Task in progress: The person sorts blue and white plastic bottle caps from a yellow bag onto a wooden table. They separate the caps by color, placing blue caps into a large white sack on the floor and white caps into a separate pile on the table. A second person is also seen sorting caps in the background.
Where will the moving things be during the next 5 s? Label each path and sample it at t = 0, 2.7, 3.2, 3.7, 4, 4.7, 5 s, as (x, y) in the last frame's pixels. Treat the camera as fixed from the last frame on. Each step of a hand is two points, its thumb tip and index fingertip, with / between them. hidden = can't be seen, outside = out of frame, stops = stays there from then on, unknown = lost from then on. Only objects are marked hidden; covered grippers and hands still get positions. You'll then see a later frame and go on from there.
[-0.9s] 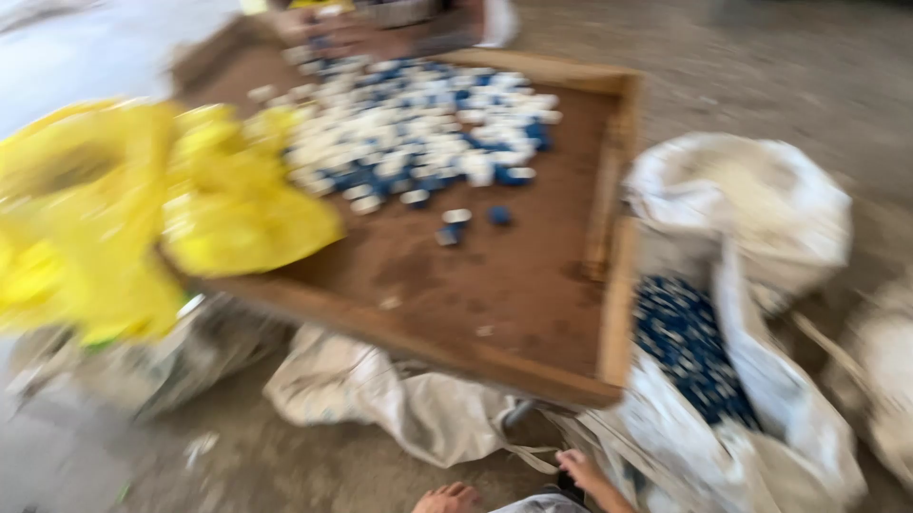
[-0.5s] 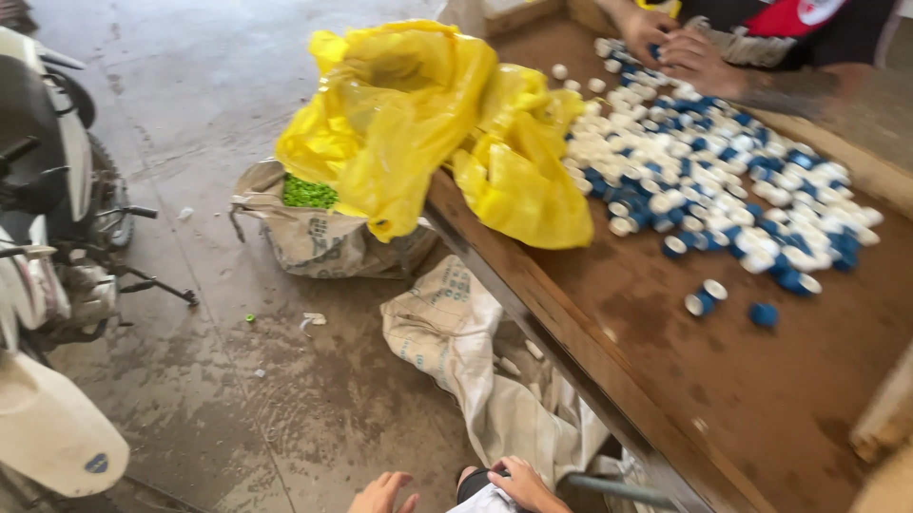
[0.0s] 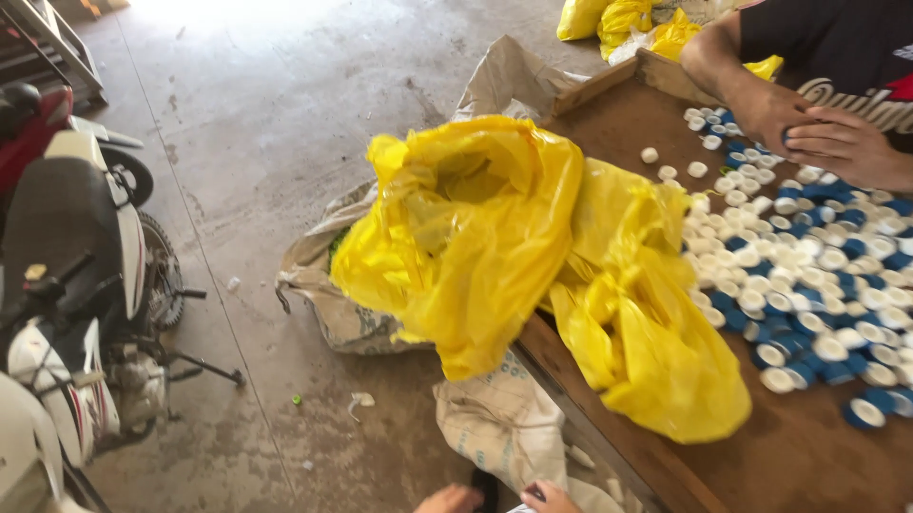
yellow plastic bag: (528, 264) (570, 241) (551, 234) (485, 173) (470, 153) (486, 190) (502, 208)
left hand: outside/(483, 490) (605, 293)/(619, 247) (515, 224)/(545, 189) (459, 115)/(474, 104) (440, 118)/(440, 119) (476, 189)/(504, 176) (468, 192)/(469, 186)

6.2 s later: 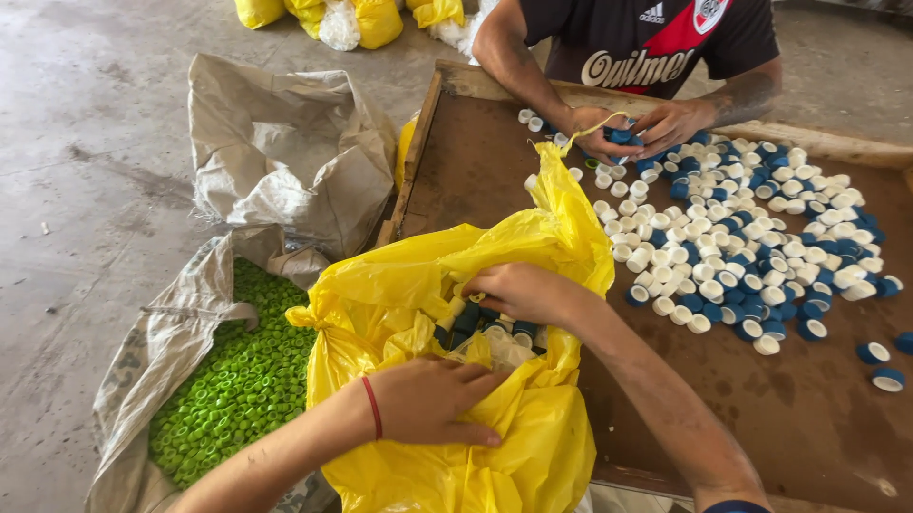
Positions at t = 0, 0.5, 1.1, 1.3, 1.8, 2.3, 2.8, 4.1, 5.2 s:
handful of blue bottle caps: hidden hidden hidden hidden hidden hidden (559, 297) (553, 324) (548, 330)
left hand: (499, 444)/(511, 370) (482, 456)/(475, 381) (485, 429)/(477, 373) (487, 422)/(480, 373) (480, 418)/(470, 381) (472, 416)/(462, 368) (474, 312)/(491, 301) (490, 317)/(509, 299) (487, 306)/(477, 265)
right hand: (482, 308)/(461, 296) (443, 333)/(439, 305) (480, 291)/(470, 284) (469, 283)/(460, 266) (441, 340)/(420, 338) (463, 316)/(440, 291) (570, 299)/(551, 282) (549, 302)/(535, 308) (537, 320)/(515, 315)

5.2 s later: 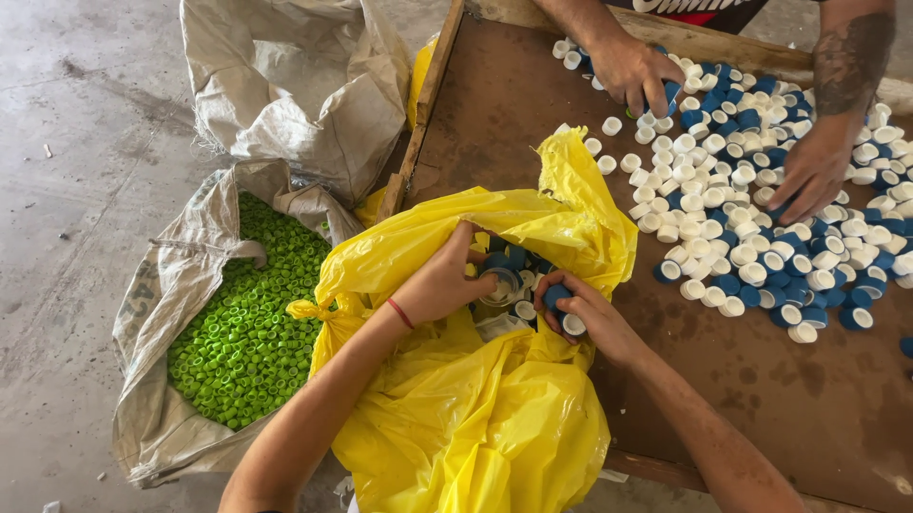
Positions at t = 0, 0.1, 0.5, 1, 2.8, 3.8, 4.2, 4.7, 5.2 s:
handful of blue bottle caps: (565, 308) (566, 307) (550, 304) (566, 316) (566, 325) (566, 325) (564, 319) (572, 303) (516, 269)
handful of blue bottle caps: hidden hidden hidden hidden hidden hidden hidden (515, 272) (480, 256)
clear round plastic lid: (498, 286) (503, 287) (511, 280) (531, 309) hidden hidden hidden hidden hidden
left hand: (499, 281)/(492, 232) (503, 283)/(493, 229) (512, 275)/(504, 228) (532, 297)/(525, 247) (523, 315)/(503, 268) (517, 317)/(516, 276) (514, 306)/(522, 272) (520, 293)/(519, 258) (481, 221)/(489, 230)
right hand: (555, 301)/(530, 292) (557, 301)/(532, 292) (530, 318)/(524, 273) (518, 330)/(533, 278) unknown

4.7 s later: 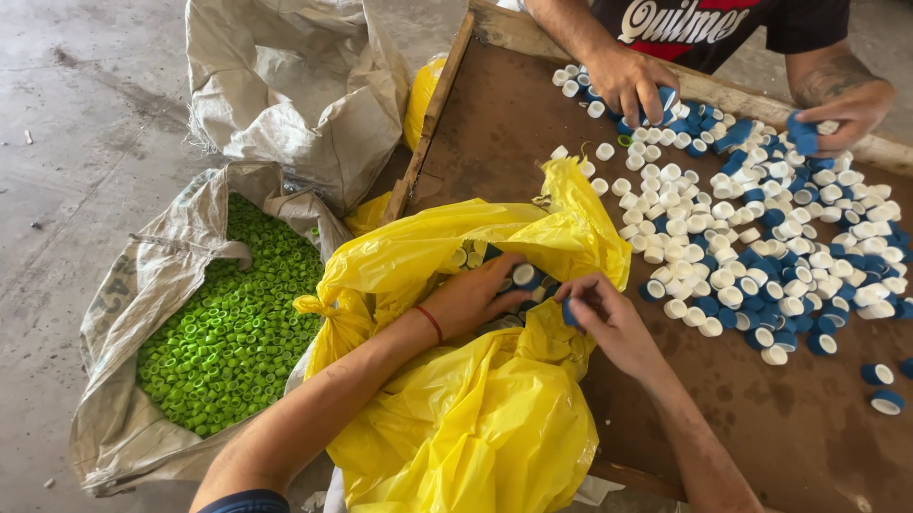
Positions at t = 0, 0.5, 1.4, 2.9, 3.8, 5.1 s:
handful of blue bottle caps: (573, 311) (520, 277) (660, 445) hidden outside hidden
handful of blue bottle caps: (522, 278) (488, 262) (522, 340) outside outside outside
left hand: (527, 297)/(527, 265) (493, 227)/(496, 238) (535, 331)/(548, 322) outside outside outside
right hand: (572, 303)/(571, 300) (516, 291)/(519, 262) (675, 472)/(650, 443) outside outside outside

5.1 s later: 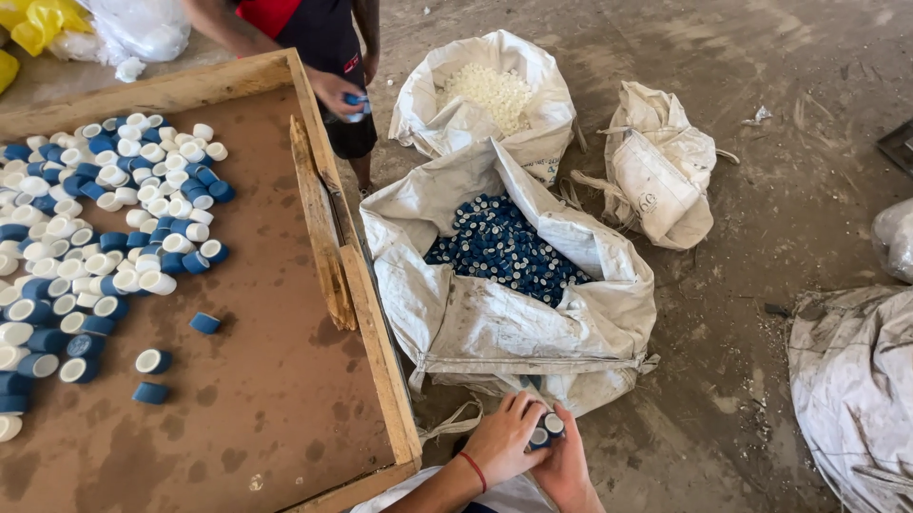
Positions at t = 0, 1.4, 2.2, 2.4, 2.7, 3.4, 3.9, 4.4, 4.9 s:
left hand: (550, 448)/(542, 412) outside outside unknown

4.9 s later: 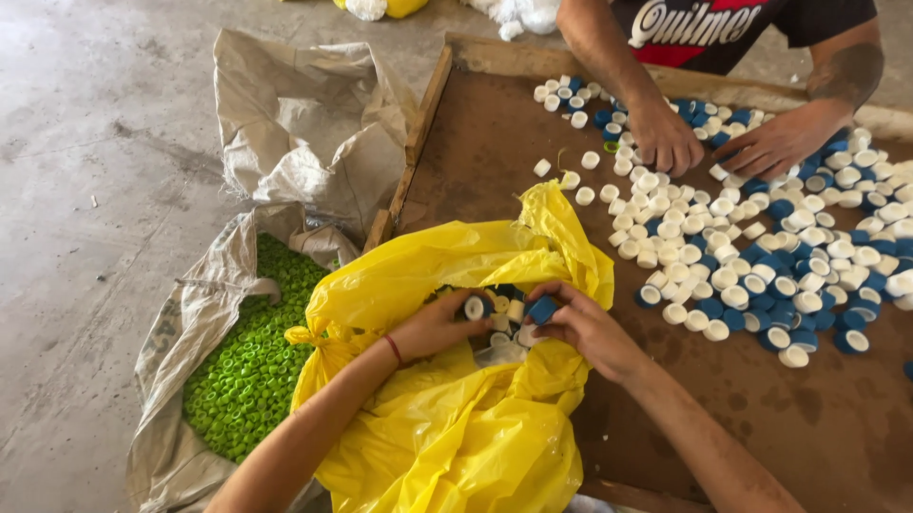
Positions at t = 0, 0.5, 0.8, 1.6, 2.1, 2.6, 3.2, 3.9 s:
yellow plastic bag: (449, 363) (453, 372) (453, 374) (457, 381) (456, 378) (457, 369) (449, 375) (452, 379)
handful of blue bottle caps: (476, 306) (451, 296) (451, 295) (452, 291) (447, 296) (442, 299) (442, 298) (461, 302)
handful of blue bottle caps: (542, 309) (494, 290) hidden hidden hidden hidden (499, 282) (494, 273)
left hand: (487, 329)/(487, 309) (482, 275)/(460, 302) (451, 295)/(440, 280) (469, 276)/(459, 256) (458, 305)/(436, 275) (467, 320)/(434, 278) (465, 320)/(445, 277) (472, 333)/(455, 301)
right hand: (551, 316)/(531, 294) (501, 310)/(493, 305) (523, 277)/(508, 273) (507, 299)/(508, 273) (506, 297)/(510, 269) (498, 291)/(506, 262) (479, 289)/(491, 267) (485, 293)/(483, 277)

